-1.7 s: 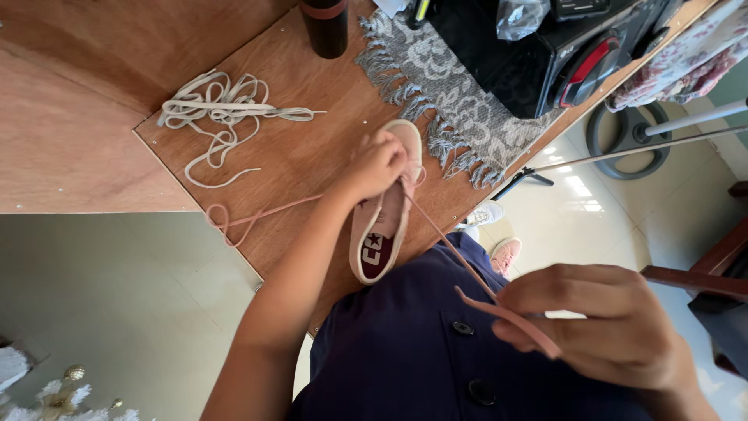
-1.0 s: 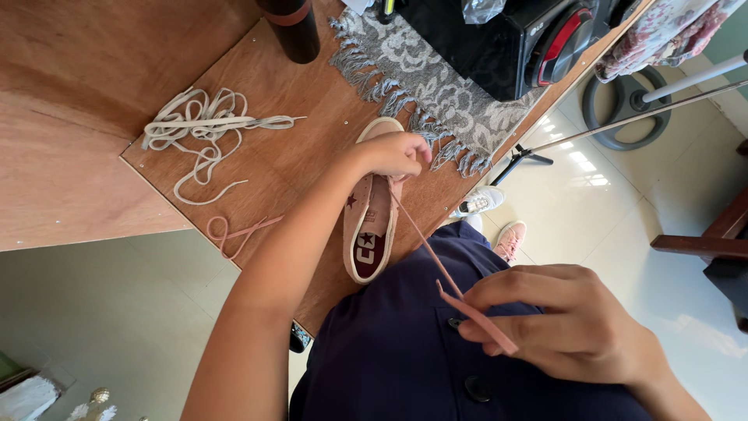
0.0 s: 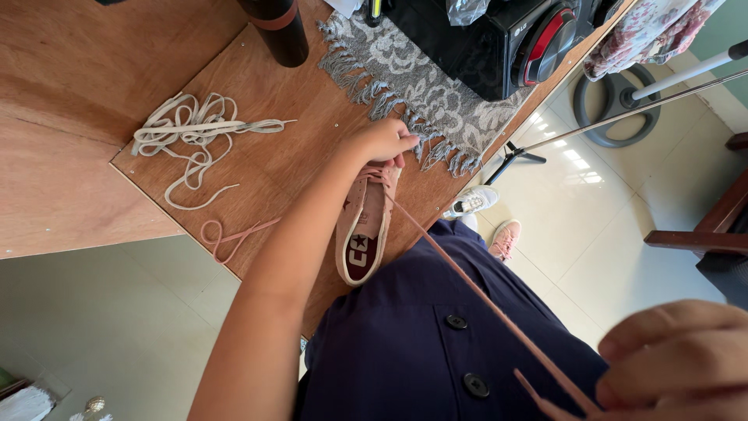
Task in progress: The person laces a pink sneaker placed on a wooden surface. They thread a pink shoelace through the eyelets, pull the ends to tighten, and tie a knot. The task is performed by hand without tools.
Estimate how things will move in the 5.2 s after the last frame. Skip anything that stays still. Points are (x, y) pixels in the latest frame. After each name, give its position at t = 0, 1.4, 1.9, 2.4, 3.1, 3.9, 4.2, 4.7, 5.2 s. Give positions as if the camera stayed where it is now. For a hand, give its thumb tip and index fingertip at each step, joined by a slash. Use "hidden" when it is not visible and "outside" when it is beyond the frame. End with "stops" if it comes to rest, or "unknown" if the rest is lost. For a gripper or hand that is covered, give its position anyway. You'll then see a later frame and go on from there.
pink sneaker: (367, 208) (335, 205) (335, 205) (335, 205) (335, 205) (335, 205) (335, 205) (346, 199) (355, 197)
pink shoelace: (381, 181) (353, 165) (346, 173) (336, 186) (321, 188) (322, 187) (289, 225) (348, 169) (374, 186)
left hand: (417, 139)/(406, 148) (293, 200)/(286, 189) (267, 232)/(261, 234) (276, 291)/(267, 276) outside/(91, 405) outside (237, 359)/(231, 332) (363, 203)/(321, 186) (369, 212)/(346, 209)
right hand: outside/(629, 420) (633, 177)/(629, 160) (421, 211)/(412, 175) (308, 255)/(300, 245) (329, 179)/(326, 177) (335, 169)/(319, 142) (276, 304)/(252, 279) outside (349, 170)/(344, 168)

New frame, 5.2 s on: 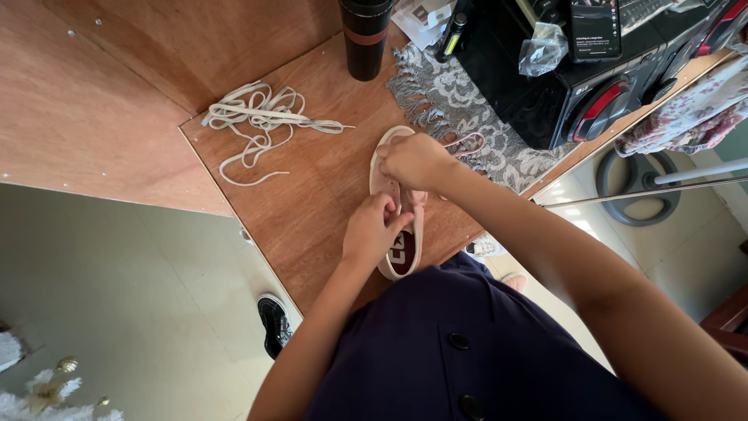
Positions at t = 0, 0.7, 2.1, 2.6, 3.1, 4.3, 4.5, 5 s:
pink shoelace: (418, 195) (426, 160) (428, 182) (417, 171) (409, 168) (414, 169) (410, 171) (402, 169)
left hand: (412, 217)/(389, 210) (390, 208)/(380, 207) (422, 178)/(409, 171) (398, 177)/(396, 181) (419, 241)/(413, 240) (390, 150)/(384, 153) (384, 152)/(376, 153) (382, 156)/(374, 153)
right hand: (400, 176)/(395, 173) (378, 185)/(381, 182) (415, 151)/(426, 107) (413, 153)/(428, 145) (408, 155)/(422, 146) (415, 154)/(409, 131) (427, 158)/(407, 147) (407, 175)/(401, 178)

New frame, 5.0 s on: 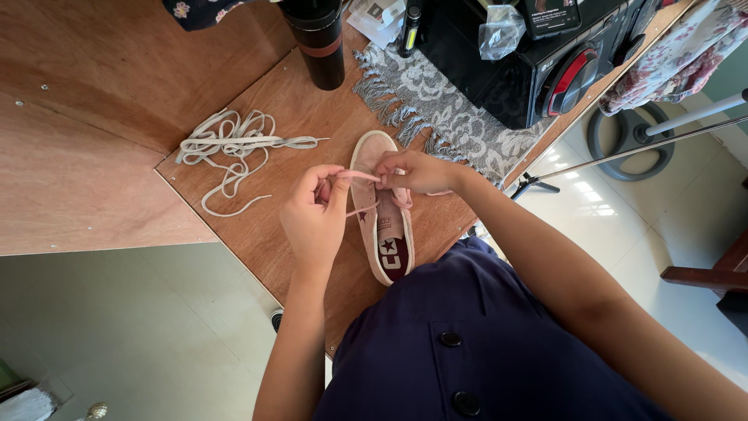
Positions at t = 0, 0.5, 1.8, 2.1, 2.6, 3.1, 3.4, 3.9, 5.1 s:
pink sneaker: (383, 208) (383, 208) (378, 207) (365, 205) stops
pink shoelace: (374, 179) (385, 179) (373, 207) (359, 188) (357, 183) (364, 181) (365, 180) (365, 200) (367, 181)
left hand: (347, 173)/(339, 171) (346, 238)/(322, 231) (408, 411)/(428, 401) (430, 416)/(421, 414) (370, 328)/(371, 322) (382, 239)/(351, 226) (386, 244)/(380, 248) (409, 274)/(395, 285) (361, 275)/(350, 291)
right hand: (383, 182)/(378, 185) (379, 140)/(368, 145) (343, 190)/(349, 177) (331, 171)/(345, 167) (335, 159)/(336, 166) (353, 160)/(341, 157) (357, 160)/(341, 157) (344, 178)/(334, 177) (391, 214)/(399, 225)

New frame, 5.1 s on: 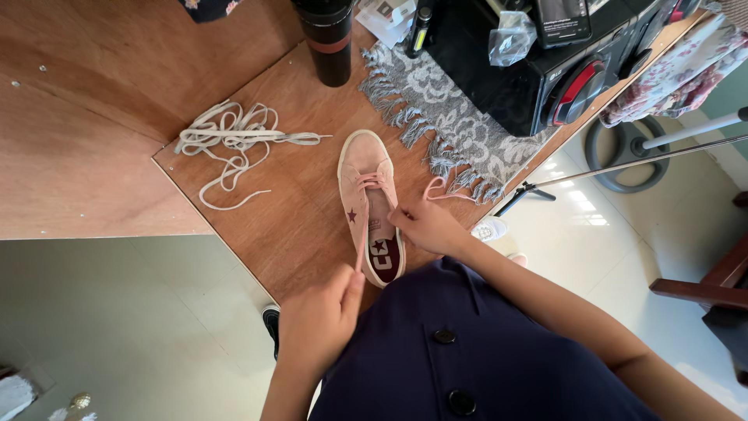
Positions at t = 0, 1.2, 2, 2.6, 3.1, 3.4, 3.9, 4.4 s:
pink sneaker: (370, 207) (383, 214) (383, 214) (383, 214) (383, 214) (390, 207) stops
pink shoelace: (369, 182) (382, 184) (379, 192) (373, 188) (384, 183) stops
left hand: (360, 277)/(348, 293) (402, 265)/(385, 262) (147, 211)/(174, 208) (175, 155)/(139, 142) (382, 207)/(377, 196) (383, 221)/(385, 208) (391, 206)/(388, 193) (391, 205)/(385, 194)
right hand: (391, 217)/(398, 227) (401, 268)/(388, 247) (560, 205)/(541, 232) outside outside (581, 165)/(584, 161) (423, 186)/(416, 178) (407, 188)/(419, 188)

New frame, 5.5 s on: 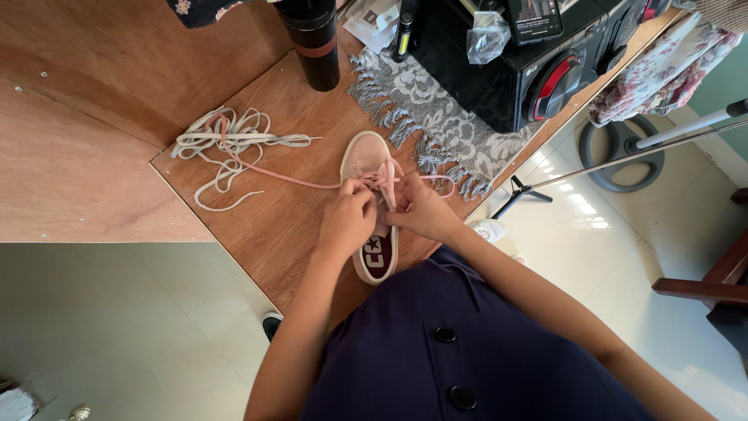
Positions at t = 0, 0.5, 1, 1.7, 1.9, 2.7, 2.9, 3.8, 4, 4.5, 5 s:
pink shoelace: (376, 180) (369, 180) (370, 181) (371, 180) (370, 182) (369, 185) (368, 183) (377, 179) (374, 183) (370, 189) (359, 195)
left hand: (374, 205)/(372, 203) (324, 383)/(321, 386) (389, 230)/(366, 221) (381, 210)/(375, 209) (386, 223)/(380, 221) (410, 260)/(413, 259) (415, 252)/(417, 242) (270, 215)/(263, 215) (215, 250)/(203, 245) (124, 302)/(109, 308) (162, 295)/(139, 303)
right hand: (386, 219)/(402, 192) (386, 213)/(404, 182) (391, 179)/(386, 172) (396, 177)/(398, 188) (397, 168)/(391, 178) (402, 211)/(384, 197) (397, 250)/(387, 236) (623, 168)/(588, 162) (615, 157)/(604, 152) (565, 110)/(579, 76) (345, 225)/(321, 174)

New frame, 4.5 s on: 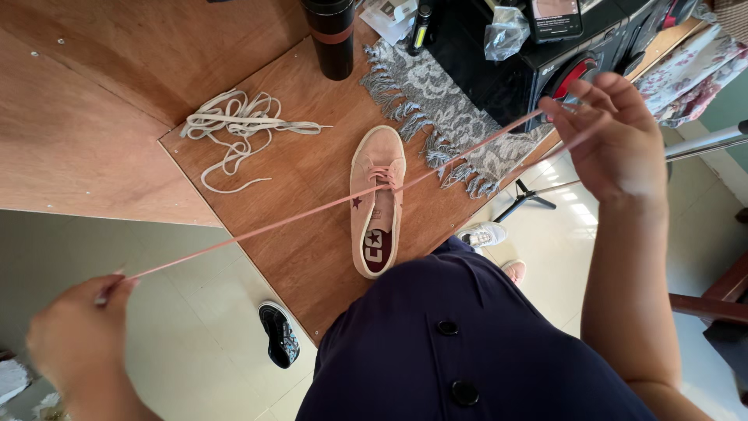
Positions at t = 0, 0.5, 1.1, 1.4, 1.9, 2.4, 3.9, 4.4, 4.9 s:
pink shoelace: (382, 181) (373, 185) (389, 183) (389, 169) (368, 212) (384, 176) (425, 142) (422, 140) (417, 140)
left hand: (129, 279)/(114, 284) (174, 270)/(152, 276) (259, 281)/(247, 280) (266, 281)/(246, 273) (324, 233)/(325, 208) (371, 217)/(351, 191) (376, 212)/(367, 210) stops
right hand: (583, 115)/(600, 82) (357, 214)/(336, 161) (304, 306)/(297, 294) (356, 238)/(358, 241) (346, 248)/(332, 169) (406, 187)/(392, 182) (373, 182)/(367, 183) (374, 183)/(367, 182) (368, 181)/(363, 181)

